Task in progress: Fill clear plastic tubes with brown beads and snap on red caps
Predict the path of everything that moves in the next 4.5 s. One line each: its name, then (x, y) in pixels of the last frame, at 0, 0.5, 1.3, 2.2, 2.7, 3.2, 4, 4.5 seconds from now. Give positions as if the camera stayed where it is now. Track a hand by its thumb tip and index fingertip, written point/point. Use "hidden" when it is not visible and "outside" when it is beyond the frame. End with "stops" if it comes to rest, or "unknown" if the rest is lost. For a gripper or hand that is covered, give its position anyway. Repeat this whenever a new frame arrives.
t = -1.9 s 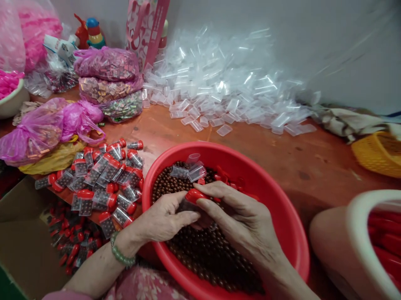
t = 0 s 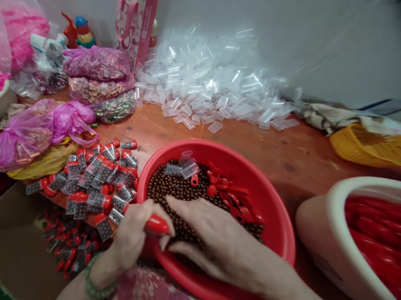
clear plastic tube: hidden (204, 213) (193, 220) (188, 212) (188, 215) (172, 198) (183, 204) (181, 202)
red cap: hidden hidden hidden (211, 182) (198, 206) (198, 215) (203, 198) (215, 195)
right hand: (179, 226)/(169, 197) (202, 219)/(194, 207) (194, 221)/(194, 210) (212, 191)/(209, 180) (219, 216)/(206, 204) (201, 216)/(194, 186) (206, 203)/(203, 195) (224, 204)/(217, 193)

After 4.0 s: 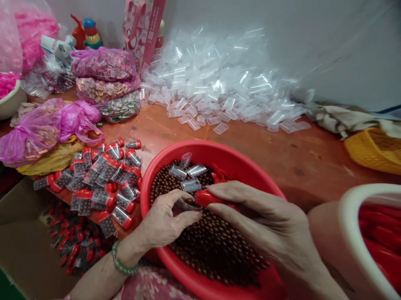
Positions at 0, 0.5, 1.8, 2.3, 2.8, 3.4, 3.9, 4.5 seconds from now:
clear plastic tube: (187, 204) (185, 202) (181, 204) (182, 213) (174, 224) hidden hidden hidden
red cap: (207, 198) (220, 196) (186, 193) (186, 198) (178, 209) hidden hidden hidden
clear plastic tube: (197, 171) (197, 171) (197, 171) (197, 171) (197, 171) (194, 167) (191, 169) (182, 175)
left hand: (204, 215)/(205, 209) (202, 209)/(201, 207) (203, 205)/(197, 212) (180, 182)/(197, 209) (167, 193)/(188, 214) (70, 242)/(74, 238) (166, 213)/(174, 213) (175, 208)/(180, 211)
right hand: (210, 204)/(207, 195) (229, 205)/(222, 194) (178, 212)/(185, 185) (175, 215)/(181, 190) (183, 222)/(177, 189) (192, 170)/(194, 164) (191, 172)/(192, 167) (184, 183)/(172, 175)

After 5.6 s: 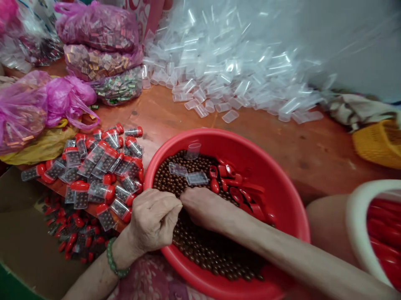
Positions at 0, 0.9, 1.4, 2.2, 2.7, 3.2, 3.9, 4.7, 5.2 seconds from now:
clear plastic tube: hidden (192, 208) (202, 215) (204, 212) (201, 206) (216, 226) (214, 210) (214, 217) (205, 208)
red cap: hidden hidden hidden hidden hidden hidden (231, 182) (241, 229) (223, 224)
left hand: (177, 206)/(184, 209) (188, 221)/(188, 178) (206, 225)/(213, 193) (201, 218)/(216, 205) (211, 218)/(216, 209) (220, 229)/(230, 223) (224, 221)/(223, 211) (242, 230)/(227, 215) (238, 224)/(220, 209)
right hand: (190, 204)/(187, 211) (192, 225)/(178, 199) (211, 229)/(193, 203) (205, 219)/(209, 217) (227, 219)/(233, 223) (251, 209)/(238, 194) (232, 192)/(238, 195) (266, 202)/(246, 194) (222, 226)/(229, 208)

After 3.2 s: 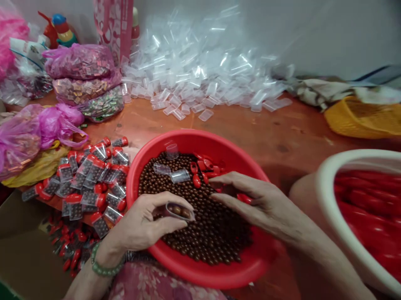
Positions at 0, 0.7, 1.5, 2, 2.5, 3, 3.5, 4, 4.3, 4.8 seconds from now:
clear plastic tube: (176, 212) (179, 201) (171, 203) (168, 198) (175, 200) (173, 201) (172, 204) (169, 198) stops
red cap: hidden (212, 176) (201, 213) (184, 210) (194, 183) (185, 186) (185, 184) (179, 187) stops
left hand: (184, 216)/(192, 209) (189, 209)/(192, 201) (192, 211)/(188, 202) (189, 206)/(185, 199) (186, 205)/(190, 206) (180, 204)/(188, 206) (177, 207)/(188, 212) (191, 204)/(193, 201) (187, 205)/(189, 203) (182, 207)/(185, 205)
right hand: (213, 196)/(206, 185) (213, 185)/(220, 188) (212, 187)/(204, 183) (190, 214)/(180, 195) (198, 189)/(189, 176) (190, 191)/(181, 182) (191, 191)/(183, 180) (182, 192)/(177, 181) (181, 191)/(179, 181) (179, 192)/(173, 187)

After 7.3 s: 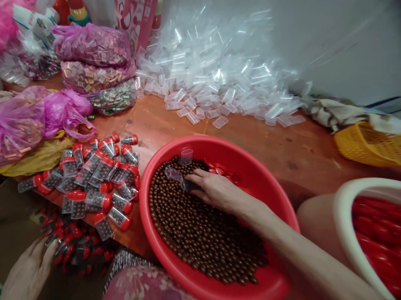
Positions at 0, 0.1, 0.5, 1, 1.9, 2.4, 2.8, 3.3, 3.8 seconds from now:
clear plastic tube: (190, 184) (189, 186) (179, 205) (195, 221) (195, 216) (197, 217) (193, 204) (192, 202) (193, 199)
red cap: hidden hidden (207, 190) (207, 190) (206, 186) (215, 187) (212, 216) (213, 199) (218, 188)
right hand: (193, 190)/(186, 184) (186, 193)/(185, 187) (178, 212)/(178, 206) (194, 236)/(195, 231) (204, 192)/(207, 189) (216, 200)/(212, 201) (225, 220)/(210, 219) (212, 207)/(206, 195) (219, 189)/(211, 184)

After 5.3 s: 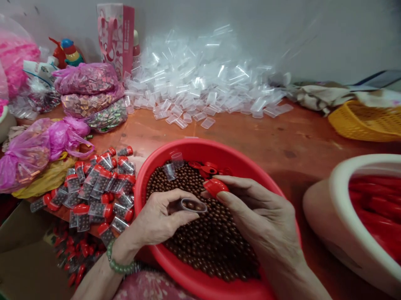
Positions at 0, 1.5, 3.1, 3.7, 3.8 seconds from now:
clear plastic tube: (189, 206) (175, 205) hidden hidden hidden
red cap: (216, 188) (178, 193) hidden hidden hidden
clear plastic tube: (170, 172) (170, 172) (174, 188) (163, 213) (165, 212)
left hand: (198, 212)/(203, 204) (184, 198)/(189, 207) unknown
right hand: (215, 190)/(213, 179) (173, 210)/(173, 181) (181, 189)/(175, 193) (164, 222)/(156, 209) (165, 221)/(156, 208)

